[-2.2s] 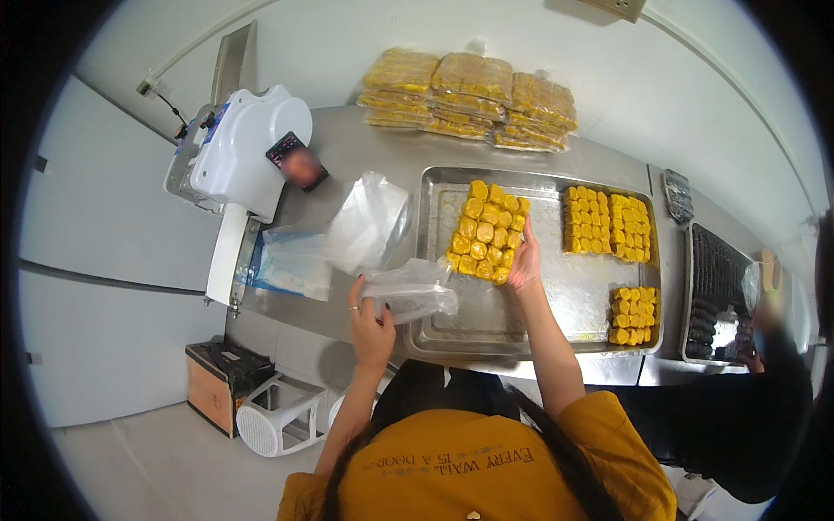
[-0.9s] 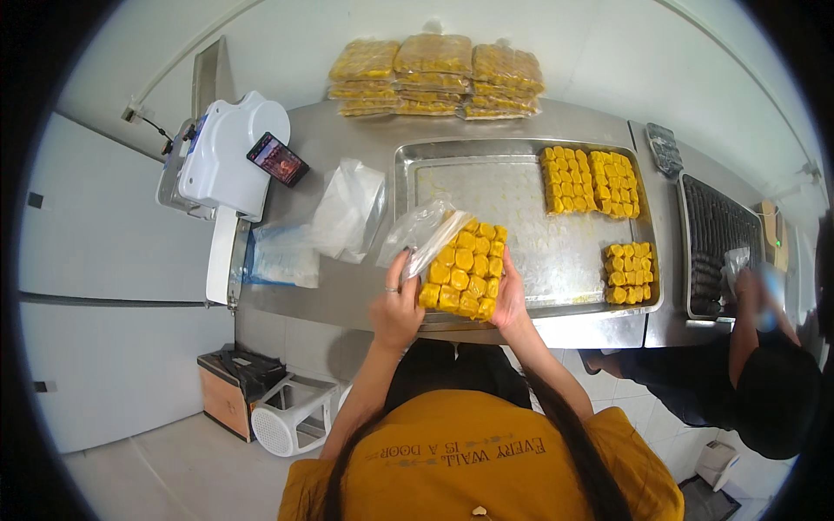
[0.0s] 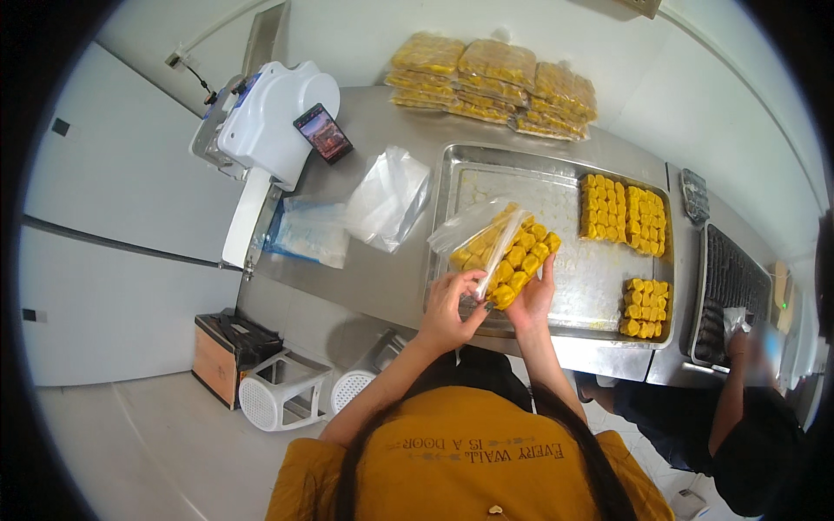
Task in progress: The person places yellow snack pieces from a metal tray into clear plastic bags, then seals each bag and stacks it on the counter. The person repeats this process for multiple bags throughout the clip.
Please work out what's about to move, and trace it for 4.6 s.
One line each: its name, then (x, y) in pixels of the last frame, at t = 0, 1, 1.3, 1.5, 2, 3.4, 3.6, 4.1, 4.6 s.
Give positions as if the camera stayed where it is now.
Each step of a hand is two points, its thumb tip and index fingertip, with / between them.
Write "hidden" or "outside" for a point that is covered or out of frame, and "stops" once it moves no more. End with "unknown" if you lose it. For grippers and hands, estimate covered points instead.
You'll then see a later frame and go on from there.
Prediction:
block of yellow snack pieces: (506, 257) (471, 263) (473, 261) (473, 264) (475, 268) (471, 233) (459, 233) (419, 218) (386, 271)
clear plastic bag: (480, 241) (455, 259) (455, 260) (453, 262) (466, 267) (482, 223) (471, 215) (407, 219) (373, 273)
left hand: (481, 303)/(480, 277) (535, 247)/(543, 234) (533, 241)/(534, 229) (541, 249)/(543, 237) (548, 256)/(549, 247) (475, 159)/(483, 153) (460, 158)/(463, 164) (403, 287)/(414, 240) (377, 287)/(378, 264)
right hand: (555, 255)/(520, 237) (527, 258)/(501, 248) (521, 257)/(500, 250) (521, 264)/(502, 257) (523, 268)/(497, 263) (524, 259)/(522, 240) (520, 210)/(516, 202) (290, 207)/(306, 208) (274, 297)/(302, 294)

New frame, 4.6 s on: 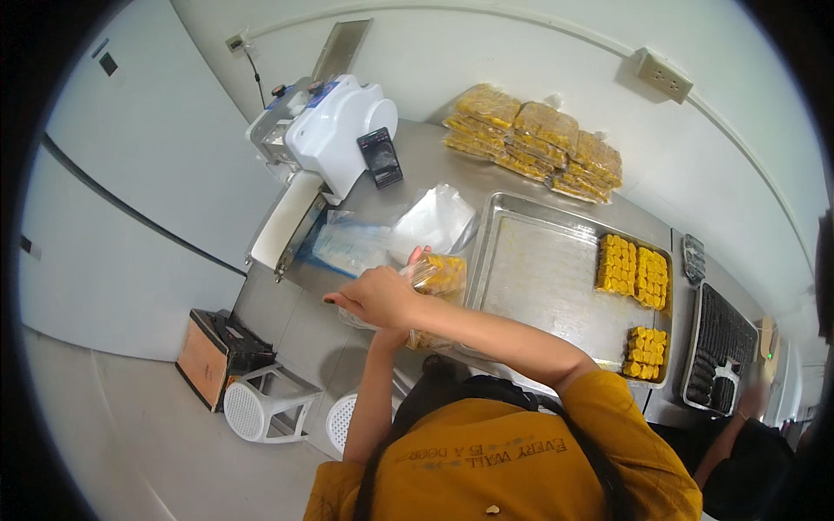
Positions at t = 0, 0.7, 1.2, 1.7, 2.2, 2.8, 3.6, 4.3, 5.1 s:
block of yellow snack pieces: (437, 294) (433, 320) (428, 311) (427, 308) (432, 322) (427, 322) (545, 270) (421, 304) (419, 290)
clear plastic bag: (424, 294) (424, 314) (416, 308) (414, 305) (428, 314) (427, 318) (542, 267) (419, 304) (419, 290)
left hand: (420, 309)/(419, 289) (428, 306)/(431, 289) (391, 295)/(407, 291) (395, 295)/(410, 292) (425, 292)/(434, 291) (431, 296)/(432, 289) (489, 271)/(485, 264) (412, 303)/(413, 296) (416, 301)/(416, 292)
right hand: (330, 298)/(357, 301) (361, 297)/(368, 292) (400, 312)/(413, 277) (396, 306)/(401, 267) (367, 264)/(386, 270) (436, 294)/(428, 286) (492, 273)/(487, 264) (437, 300)/(435, 294) (426, 305)/(429, 300)

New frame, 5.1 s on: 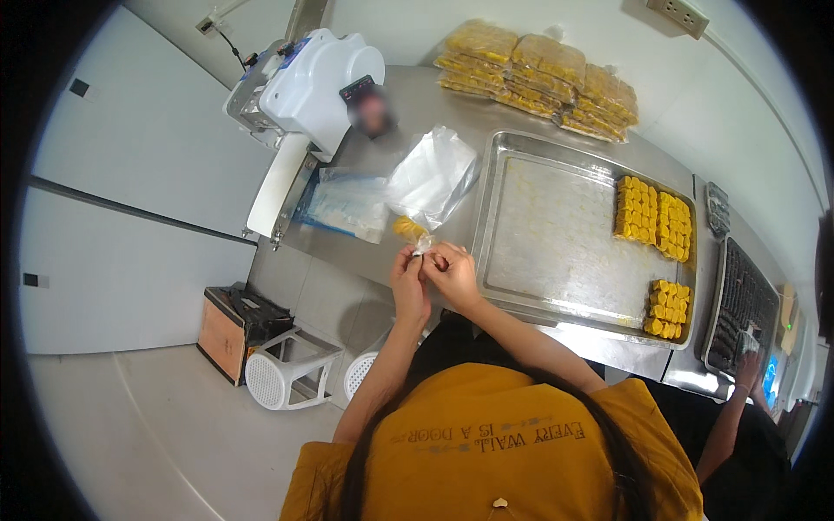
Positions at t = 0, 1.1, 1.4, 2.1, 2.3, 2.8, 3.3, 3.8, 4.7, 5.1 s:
block of yellow snack pieces: (420, 244) (426, 236) (430, 240) (437, 241) (436, 241) (434, 247) (440, 252) (610, 160) (613, 82) (610, 82)
clear plastic bag: (420, 244) (426, 237) (430, 241) (436, 242) (435, 243) (434, 247) (441, 251) (610, 159) (612, 81) (610, 81)
left hand: (417, 256)/(417, 245) (425, 252)/(429, 248) (424, 257)/(427, 253) (425, 257)/(428, 258) (427, 257)/(429, 258) (436, 263)/(434, 256) (422, 237)/(424, 233) (552, 221)/(568, 190) (399, 337)/(404, 328) (407, 331)/(414, 323)
right hand: (428, 258)/(430, 254) (438, 257)/(443, 255) (436, 261)/(442, 259) (436, 262)/(441, 257) (439, 265)/(444, 259) (443, 259)/(444, 259) (439, 255)/(441, 221) (622, 185)/(628, 171) (644, 87)/(628, 91) (640, 93)/(626, 101)

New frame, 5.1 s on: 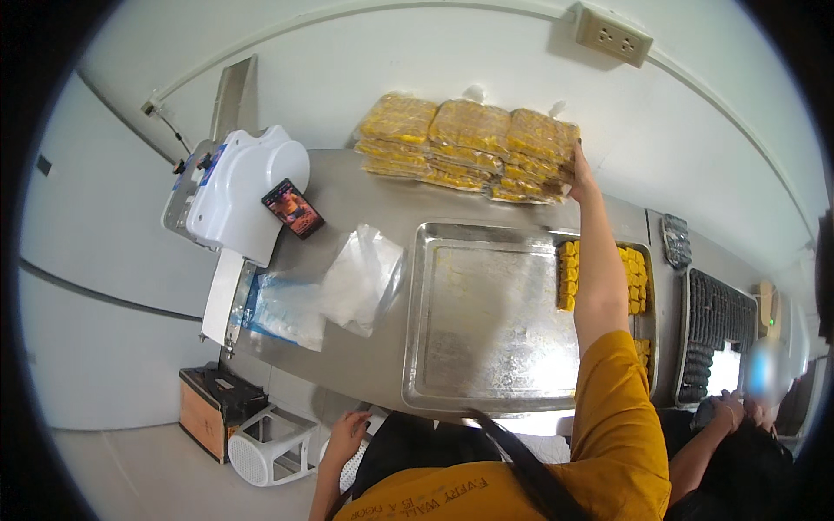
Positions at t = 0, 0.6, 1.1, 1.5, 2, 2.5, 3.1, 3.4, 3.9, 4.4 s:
clear plastic bag: hidden hidden hidden hidden (361, 278) (361, 278) (360, 275) (334, 352) (373, 373) (423, 380)
left hand: (361, 426)/(367, 418) (490, 188)/(493, 207) (496, 164)/(489, 188) (498, 163)/(488, 179) (517, 163)/(506, 172) (437, 279)/(444, 259) (328, 348)/(334, 339) (310, 311)/(326, 304) (392, 376)/(399, 358) (377, 353)/(384, 347)
right hand: (578, 139)/(565, 149) (588, 151)/(562, 156) (578, 146)/(554, 143) (581, 154)/(559, 153) (577, 152)/(553, 150) (602, 181)/(600, 177) (350, 293)/(356, 284) (366, 374)/(366, 368) (401, 330)/(402, 316) (475, 325)/(461, 338)

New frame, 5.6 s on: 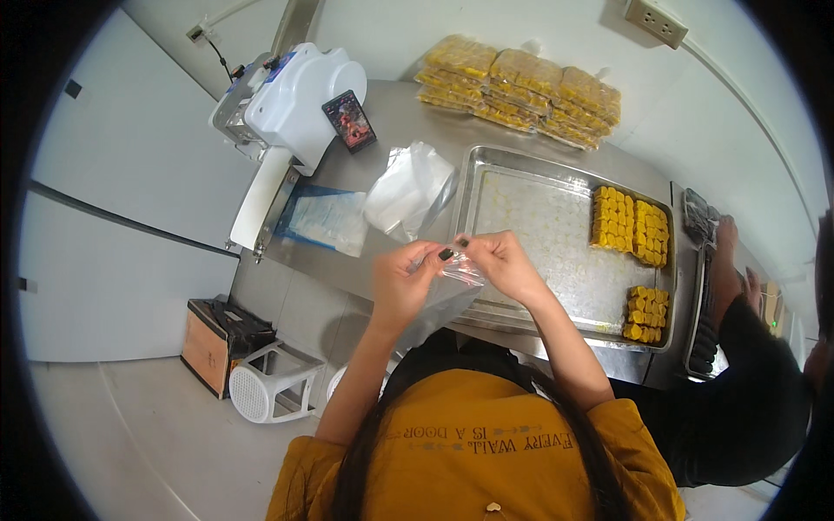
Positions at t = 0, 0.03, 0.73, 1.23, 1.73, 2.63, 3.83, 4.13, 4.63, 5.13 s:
clear plastic bag: (440, 293) (443, 292) (448, 271) (440, 266) (436, 265) (448, 220) (448, 193) (480, 220) (479, 220) (434, 261)
left hand: (442, 252)/(444, 248) (440, 250)/(442, 249) (442, 242)/(439, 245) (430, 238)/(423, 254) (432, 245)/(424, 256) (401, 232)/(398, 216) (388, 230)/(394, 194) (429, 238)/(437, 214) (442, 238)/(446, 219) (405, 278)/(403, 255)
right hand: (458, 249)/(460, 258) (459, 245)/(459, 256) (461, 236)/(460, 250) (454, 252)/(454, 243) (455, 242)/(457, 238) (516, 210)/(514, 206) (527, 208)/(527, 190) (537, 221)/(538, 205) (616, 215)/(628, 219) (599, 209)/(623, 214)

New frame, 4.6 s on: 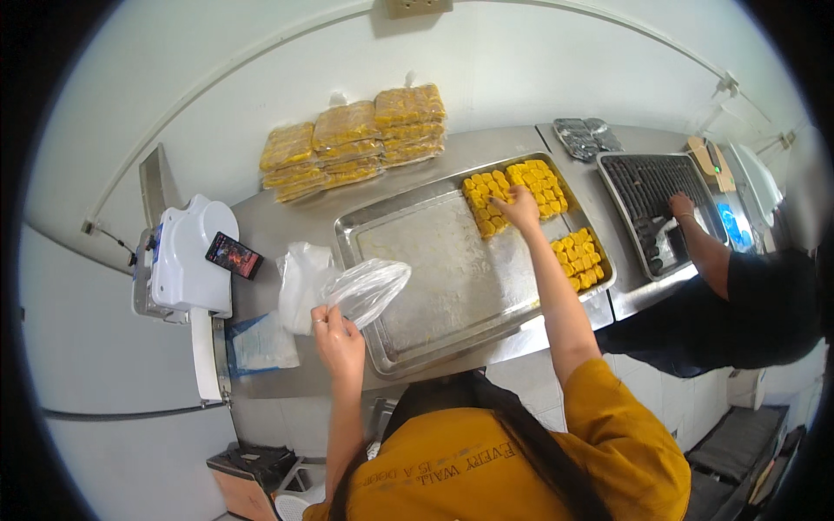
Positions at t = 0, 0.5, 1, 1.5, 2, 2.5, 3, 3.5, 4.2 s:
clear plastic bag: (365, 290) (355, 342) (367, 341) (371, 293) (370, 284) (382, 284) (389, 284) (387, 300) (414, 265)
block of yellow snack pieces: (489, 203) (486, 206) (475, 219) (418, 330) (414, 300) (417, 289) (408, 277) (413, 296) (413, 237)
left hand: (345, 323)/(337, 307) (340, 368)/(327, 352) (347, 364)/(342, 343) (359, 330)/(350, 309) (373, 336)/(365, 310) (378, 336)/(371, 324) (420, 343)/(416, 329) (398, 257)/(394, 242) (459, 306)/(460, 288)
right hand: (493, 199)/(509, 193) (480, 201)/(507, 189) (478, 211)/(469, 210) (431, 316)/(408, 312) (423, 285)/(412, 278) (424, 279)/(423, 263) (420, 281)/(422, 262) (402, 304)/(410, 272) (423, 261)/(414, 238)

